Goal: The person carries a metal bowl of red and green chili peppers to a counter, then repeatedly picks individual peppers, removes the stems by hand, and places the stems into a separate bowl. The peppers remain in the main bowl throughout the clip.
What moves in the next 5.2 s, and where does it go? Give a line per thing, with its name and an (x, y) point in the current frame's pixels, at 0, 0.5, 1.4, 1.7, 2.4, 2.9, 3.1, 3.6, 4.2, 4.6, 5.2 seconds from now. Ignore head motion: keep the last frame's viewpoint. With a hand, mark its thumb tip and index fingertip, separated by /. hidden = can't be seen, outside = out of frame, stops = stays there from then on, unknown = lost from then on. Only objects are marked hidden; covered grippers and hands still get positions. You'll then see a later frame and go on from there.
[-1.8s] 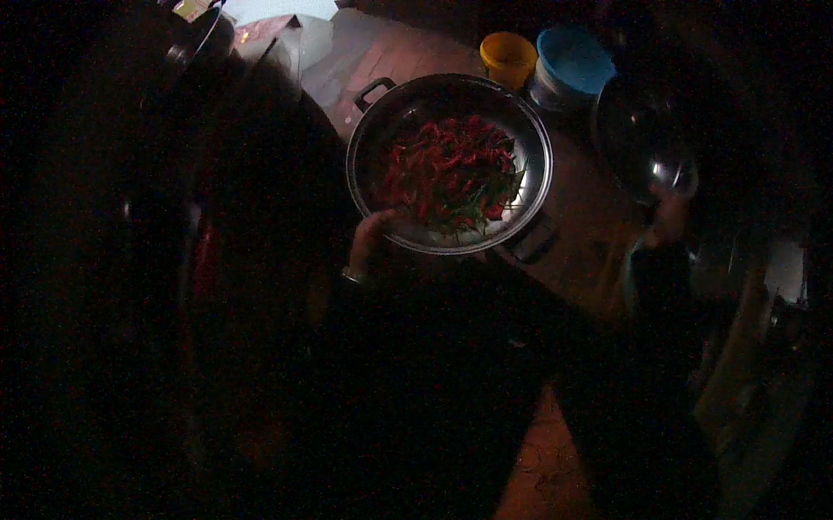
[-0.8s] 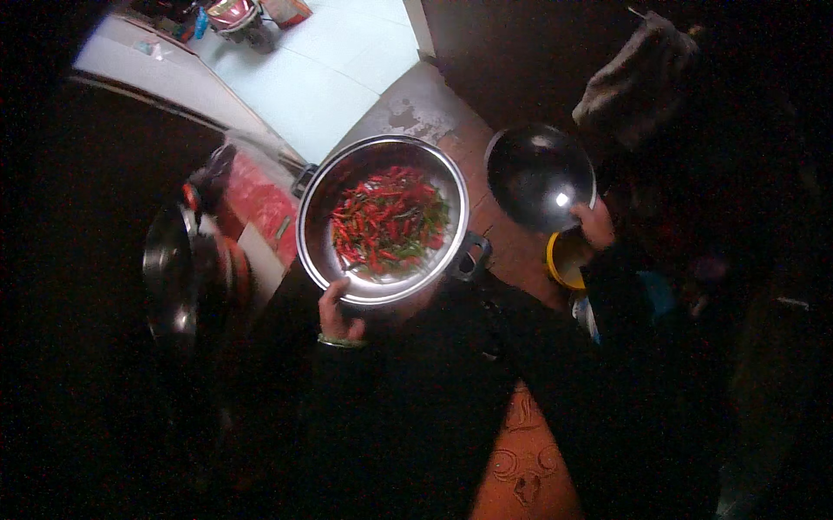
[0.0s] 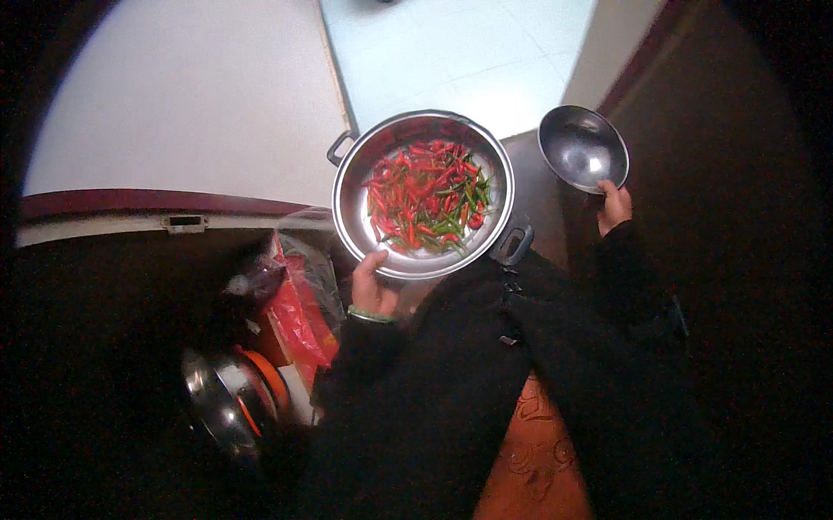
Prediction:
two-handled steel pot of chili peppers: (423, 195) (414, 173) outside outside outside hidden hidden hidden hidden hidden hidden
small empty steel bowl: (583, 149) (572, 177) (615, 48) (642, 49) (660, 7) (685, 19) (693, 14) hidden hidden hidden hidden
left hand: (384, 250)/(393, 235) (379, 218)/(384, 199) (467, 14)/(474, 15) outside outside outside unknown
right hand: (599, 181)/(596, 175) (583, 201)/(582, 199) (624, 57)/(625, 59) (643, 51)/(644, 54) (661, 5)/(661, 8) (683, 13)/(682, 15) (692, 9)/(691, 11) unknown

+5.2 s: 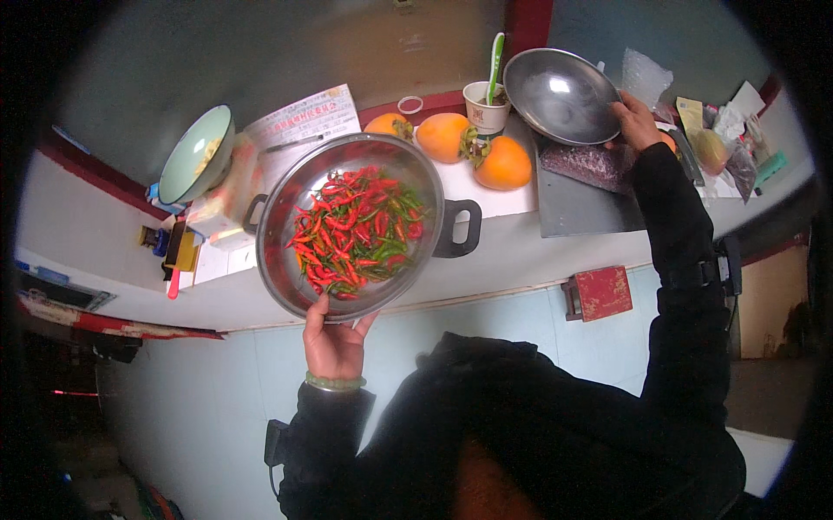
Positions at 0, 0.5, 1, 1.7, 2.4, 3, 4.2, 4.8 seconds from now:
two-handled steel pot of chili peppers: (351, 227) (353, 241) (345, 271) stops
small empty steel bowl: (562, 96) (571, 99) (601, 99) stops
left hand: (323, 296)/(332, 275) (309, 320)/(331, 296) (171, 407)/(145, 360) (125, 203)/(109, 180) (224, 191)/(205, 147) (361, 225)/(380, 212) (361, 207)/(373, 194) (387, 206)/(394, 221)
right hand: (610, 103)/(602, 95) (613, 102)/(609, 102) (651, 91)/(651, 81) (462, 212)/(459, 184) (463, 175)/(449, 159) (451, 190)/(431, 181) (415, 193)/(406, 195) (410, 199)/(401, 193)

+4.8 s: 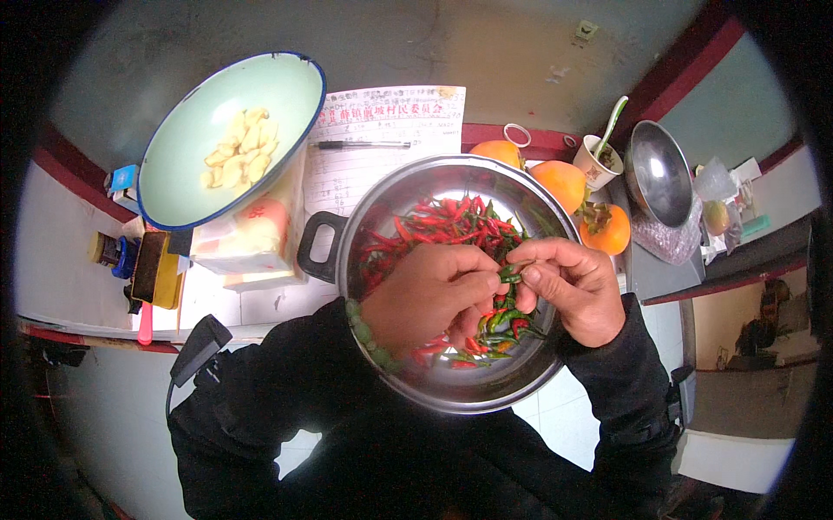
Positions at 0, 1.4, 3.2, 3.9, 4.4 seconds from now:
small pinch of green chili peppers: (510, 273) (521, 360) (272, 488) (165, 279) (176, 298)
left hand: (498, 282)/(496, 300) (515, 371)/(508, 374) (243, 483)/(246, 458) (152, 277)/(154, 268) (309, 450)/(341, 422)
right hand: (526, 273)/(510, 260) (548, 363)/(528, 356) (603, 343)/(595, 331) (606, 338)/(601, 318) (602, 385)/(597, 367)

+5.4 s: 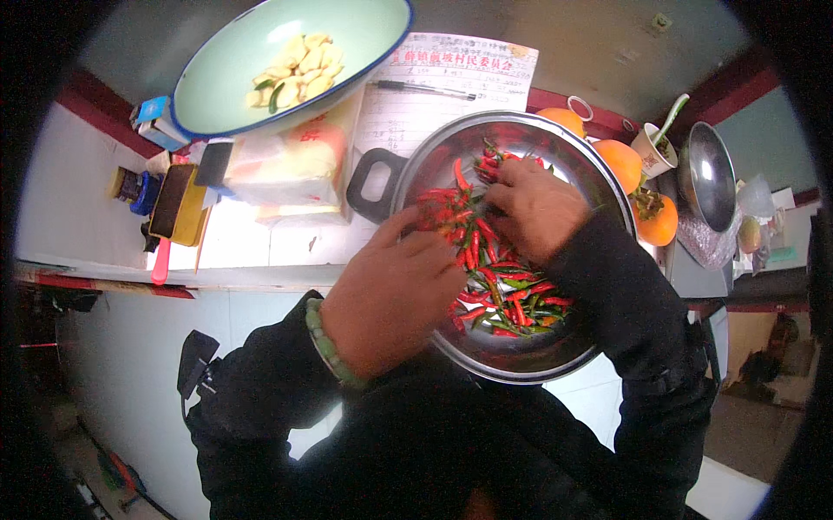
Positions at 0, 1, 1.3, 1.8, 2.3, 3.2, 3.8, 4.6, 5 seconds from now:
handful of green chili peppers: hidden (484, 207) (538, 205) (534, 240) (527, 250) (441, 221) (480, 225) (521, 231) (515, 252)
left hand: (434, 297)/(452, 281) (416, 273)/(433, 258) (444, 242)/(455, 212) (521, 238)/(524, 247) (518, 254)/(512, 257) (436, 194)/(462, 212) (433, 194)/(454, 189) (510, 218)/(518, 245) (512, 230)/(510, 265)
right hand: (503, 215)/(498, 198) (496, 208)/(492, 193) (539, 203)/(528, 194) (553, 243)/(545, 234) (548, 254)/(548, 251) (569, 225)/(554, 223) (504, 226)/(513, 227) (544, 225)/(531, 226) (530, 242)/(509, 237)

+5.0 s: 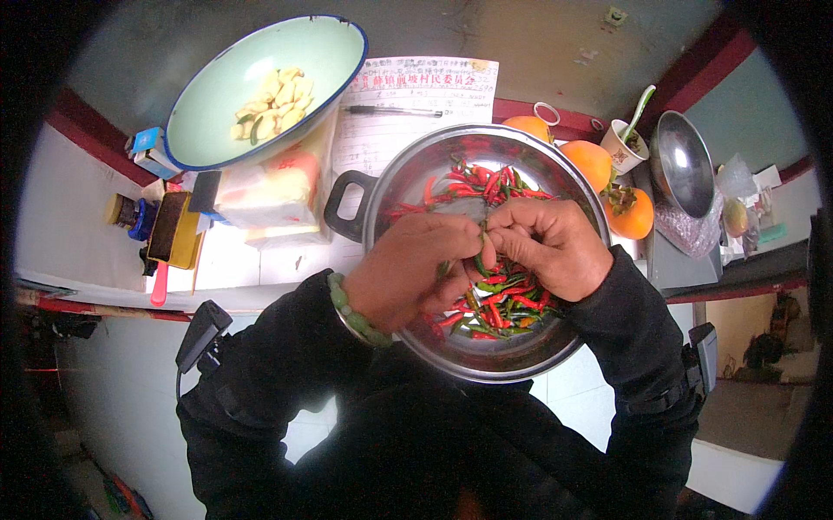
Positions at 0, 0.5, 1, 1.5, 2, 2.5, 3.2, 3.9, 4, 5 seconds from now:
handful of green chili peppers: (482, 256) (503, 237) (500, 230) (486, 247) (495, 263) (477, 258) (490, 264) (469, 274) stops
left hand: (476, 235)/(477, 268) (491, 252)/(497, 267) (483, 256)/(488, 265) (498, 258)/(484, 269) (486, 264)/(466, 291) (474, 227)/(486, 263) (494, 235)/(491, 261) (498, 235)/(500, 255) (503, 245)/(499, 260) (507, 279)/(490, 303)
right hand: (497, 246)/(477, 243) (516, 216)/(504, 215) (508, 237)/(501, 231) (508, 241)/(504, 241) (515, 262)/(501, 246) (516, 262)/(515, 258) (519, 251)/(516, 252) (533, 214)/(523, 219) (535, 211)/(525, 218) (537, 273)/(516, 266)

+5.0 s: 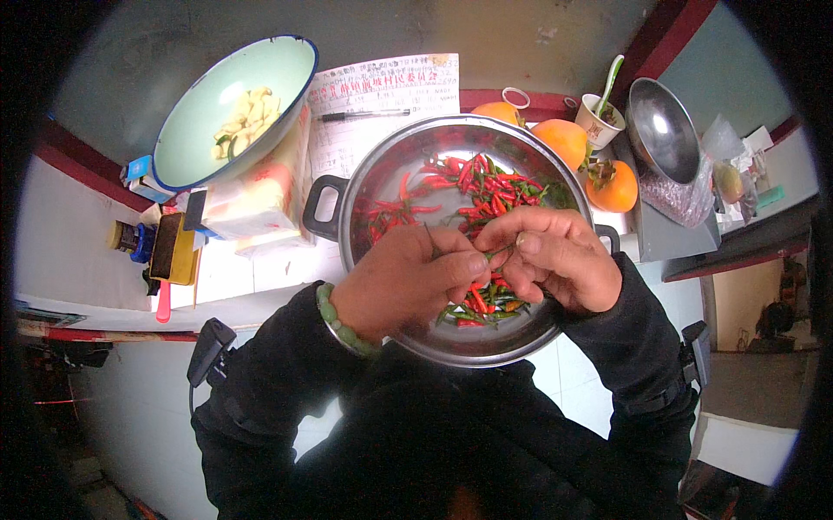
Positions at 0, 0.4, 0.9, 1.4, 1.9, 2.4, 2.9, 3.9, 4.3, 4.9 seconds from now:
handful of green chili peppers: (442, 255) (470, 256) (464, 270) (446, 293) (475, 269) (479, 249) (506, 261) (200, 107) (222, 99) hidden
left hand: (479, 263)/(466, 288) (480, 266)/(476, 278) (481, 286)/(475, 291) (483, 275)/(496, 285) (497, 275)/(499, 284) (496, 261)/(484, 276) (497, 270)/(487, 284) (192, 108)/(194, 111) (210, 111)/(216, 107) (198, 148)/(212, 102)
right hand: (506, 253)/(485, 248) (504, 257)/(502, 252) (507, 276)/(503, 277) (532, 224)/(510, 217) (518, 213)/(518, 219) (514, 250)/(509, 252) (536, 255)/(525, 252) (566, 194)/(561, 192) (568, 193)/(558, 186) (583, 182)/(571, 173)

